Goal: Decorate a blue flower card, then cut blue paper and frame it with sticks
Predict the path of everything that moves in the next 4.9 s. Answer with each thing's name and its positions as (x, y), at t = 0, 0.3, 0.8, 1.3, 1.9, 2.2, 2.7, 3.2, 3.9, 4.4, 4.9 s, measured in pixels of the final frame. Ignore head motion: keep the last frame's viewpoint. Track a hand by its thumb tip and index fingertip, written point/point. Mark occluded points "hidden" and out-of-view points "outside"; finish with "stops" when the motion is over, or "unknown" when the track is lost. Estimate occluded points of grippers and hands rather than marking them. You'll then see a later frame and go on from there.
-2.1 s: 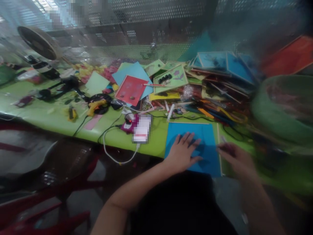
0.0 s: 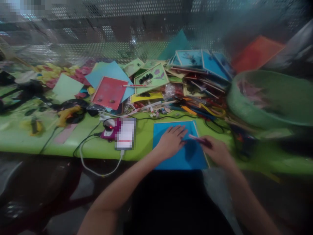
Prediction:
left hand: (186, 141)/(188, 131) (187, 138)/(191, 129) (190, 136)/(195, 128) (189, 135)/(192, 127) (187, 133)/(192, 125) (187, 132)/(191, 124) (186, 130)/(186, 120) (187, 132)/(187, 122) (188, 132)/(190, 123) stops
right hand: (201, 145)/(197, 143) (199, 144)/(196, 142) (199, 143)/(196, 141) (198, 143)/(195, 141) (199, 142)/(196, 140) (198, 141)/(195, 139) stops

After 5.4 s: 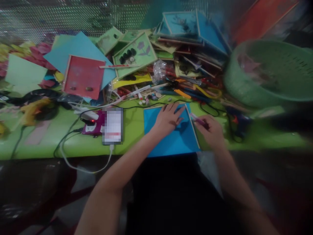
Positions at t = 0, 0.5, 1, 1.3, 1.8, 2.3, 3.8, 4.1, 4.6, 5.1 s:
purple pen: (200, 121) (198, 120) (209, 129) (212, 130) (219, 129) (243, 114) (220, 123) (215, 112) (202, 102) (201, 102)
left hand: (181, 117)/(183, 107) (181, 112)/(185, 101) (192, 132)/(185, 131) (194, 134)/(186, 135) (209, 135)/(194, 138) (179, 124)/(181, 125) (182, 119)/(188, 113) stops
right hand: (196, 123)/(195, 123) (196, 124)/(197, 121) (208, 130)/(204, 127) (215, 123)/(207, 128) unknown

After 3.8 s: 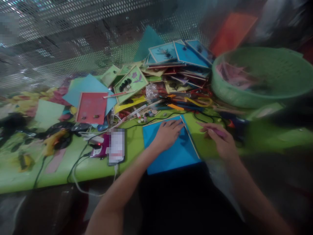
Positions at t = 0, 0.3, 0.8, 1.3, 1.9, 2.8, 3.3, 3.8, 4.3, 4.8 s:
purple pen: (214, 131) (206, 121) (193, 112) (193, 112) (193, 113) (195, 115) (196, 117) (201, 124) (207, 138) (213, 150)
right hand: (207, 130)/(203, 126) (199, 120)/(197, 120) (187, 112)/(188, 114) (186, 112)/(188, 114) (186, 113)/(186, 114) (189, 116)/(191, 118) (189, 117)/(193, 120) (194, 125)/(196, 127) (200, 138)/(200, 141) (205, 149)/(205, 153)

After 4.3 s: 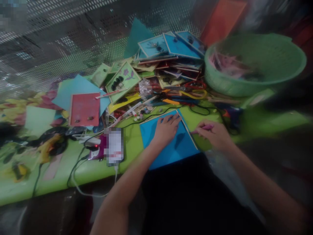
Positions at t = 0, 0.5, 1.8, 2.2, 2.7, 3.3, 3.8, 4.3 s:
purple pen: (203, 129) (210, 140) (209, 132) (201, 133) (197, 133) (199, 131) (167, 103) (145, 107)
thin wooden stick: (187, 130) (187, 130) (187, 130) (187, 130) (187, 130) (187, 130) (187, 130) (195, 124)
left hand: (176, 125)/(181, 118) (176, 125)/(181, 118) (181, 131)/(185, 131) (186, 135)/(185, 140) (187, 138)/(187, 142) (192, 138)/(188, 142) (162, 116)/(162, 117) (161, 117)/(161, 115)
right hand: (197, 130)/(197, 133) (202, 140)/(203, 144) (210, 130)/(206, 130) (199, 131)/(196, 134) (196, 130)/(194, 134) (195, 126)/(196, 131) (191, 130)/(191, 126) (207, 138)/(202, 134)

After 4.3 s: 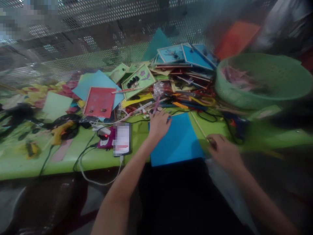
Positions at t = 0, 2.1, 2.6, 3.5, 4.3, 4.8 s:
blue paper sheet: (176, 139) (167, 129) stops
yellow-handled scissors: (204, 100) (192, 98) (213, 124) (218, 160) (215, 158) (219, 157)
left hand: (169, 118)/(169, 116) (164, 104)/(163, 107) stops
right hand: (211, 144)/(207, 140) (197, 99)/(198, 91) (219, 121)/(214, 112) (223, 152)/(216, 145) (219, 150)/(213, 143) (219, 151)/(215, 143)

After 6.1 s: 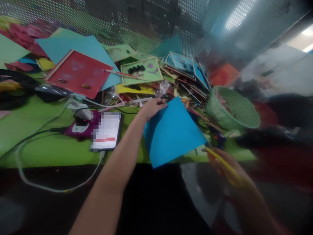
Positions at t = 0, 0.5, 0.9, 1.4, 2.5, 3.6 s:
blue paper sheet: (173, 133) (174, 134) (174, 134) (175, 137) (177, 138) (177, 141)
left hand: (168, 106)/(165, 108) (169, 107)/(167, 109) (169, 107)/(167, 110) (170, 110)/(168, 112) stops
right hand: (211, 156)/(206, 154) (208, 154)/(210, 159) (207, 153)/(206, 155) (207, 153)/(205, 151) (205, 151)/(202, 149) (205, 155)/(201, 144)

